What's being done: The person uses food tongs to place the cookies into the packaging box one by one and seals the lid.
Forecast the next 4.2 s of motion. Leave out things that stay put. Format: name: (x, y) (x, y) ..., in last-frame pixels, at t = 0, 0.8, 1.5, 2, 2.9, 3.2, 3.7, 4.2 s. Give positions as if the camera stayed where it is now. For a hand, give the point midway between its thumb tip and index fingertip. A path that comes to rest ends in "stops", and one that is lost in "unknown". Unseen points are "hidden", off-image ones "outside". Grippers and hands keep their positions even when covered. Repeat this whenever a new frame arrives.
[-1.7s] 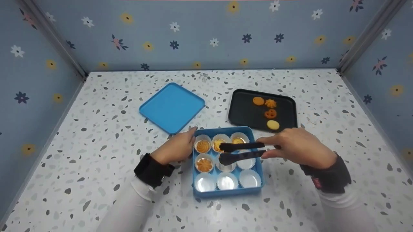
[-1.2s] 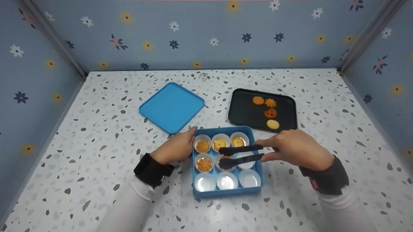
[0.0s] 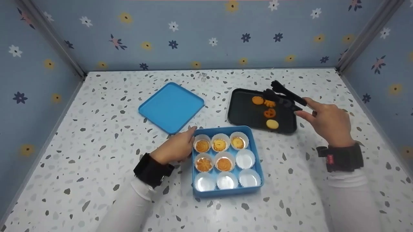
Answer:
black-tipped metal food tongs: (297, 104) (278, 98) (272, 95) (275, 94) (264, 151) (264, 152) (274, 130) (298, 96)
round smooth orange cookie: (257, 101) hidden hidden hidden (243, 156) (245, 158) (243, 162) (243, 162)
right hand: (294, 104) (277, 102) (273, 97) (279, 98) (270, 151) (270, 152) (278, 131) (299, 101)

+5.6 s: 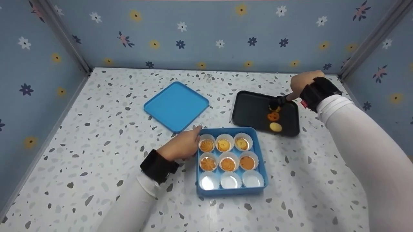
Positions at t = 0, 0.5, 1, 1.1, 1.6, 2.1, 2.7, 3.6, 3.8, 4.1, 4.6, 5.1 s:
black-tipped metal food tongs: (288, 98) (287, 99) (286, 96) (287, 97) (283, 97) (280, 97) (279, 96) stops
right hand: (289, 96) (287, 98) (287, 92) (287, 93) (284, 94) (282, 94) (281, 91) (277, 91) (279, 92) (279, 94) (280, 92) (277, 90)

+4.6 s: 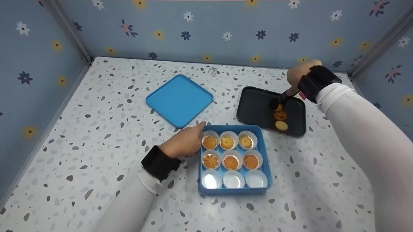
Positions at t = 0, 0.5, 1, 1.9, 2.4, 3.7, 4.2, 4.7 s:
black-tipped metal food tongs: (287, 94) (285, 92) (284, 85) (234, 164) (225, 168) (311, 117) (305, 126) (306, 124)
flower-shaped orange cookie: (278, 108) (275, 106) (267, 103) (213, 175) (210, 178) stops
right hand: (289, 90) (286, 87) (289, 85) (244, 160) (237, 167) (309, 117) (301, 126) (301, 125)

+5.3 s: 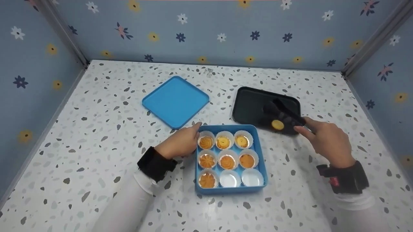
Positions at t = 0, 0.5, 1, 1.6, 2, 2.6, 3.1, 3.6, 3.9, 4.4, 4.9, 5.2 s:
black-tipped metal food tongs: (297, 121) (282, 157) (269, 166) (263, 164) (262, 164) (260, 160) (259, 161) (260, 159) (263, 150) (297, 116) (310, 124) (310, 123)
pretzel-shaped brown cookie: hidden (238, 154) (232, 175) (229, 178) stops
right hand: (294, 122) (278, 154) (266, 164) (261, 162) (260, 161) (260, 157) (257, 157) (257, 157) (261, 147) (295, 117) (307, 124) (307, 122)

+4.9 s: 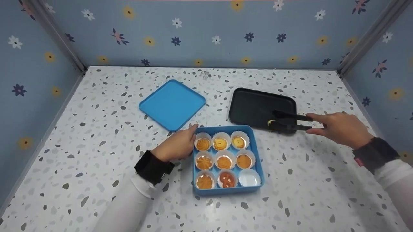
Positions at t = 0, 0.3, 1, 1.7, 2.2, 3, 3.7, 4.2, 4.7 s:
black-tipped metal food tongs: (305, 123) (306, 121) (306, 118) (298, 137) (286, 163) (285, 165) (298, 119) (320, 111) (318, 118)
round pale yellow cookie: (272, 123) (272, 120) (272, 118) (255, 137) (247, 172) (246, 180) stops
right hand: (303, 123) (302, 121) (302, 118) (295, 134) (282, 161) (280, 162) (295, 118) (319, 108) (315, 119)

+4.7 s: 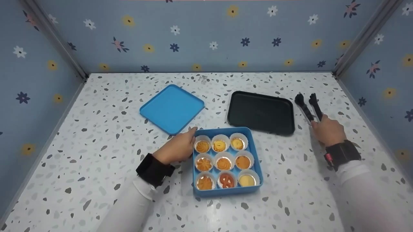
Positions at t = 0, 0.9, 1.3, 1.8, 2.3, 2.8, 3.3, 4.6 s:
blue square lid: (172, 110) (172, 110) (172, 110) (172, 110) (172, 110) (172, 110) (174, 110) (210, 99)
left hand: (192, 129) (192, 129) (192, 129) (192, 130) (167, 100) (147, 96) (147, 102) (177, 98)
right hand: (312, 119) (267, 114) (245, 131) (241, 132) (241, 132) (242, 132) (242, 131) (248, 116)

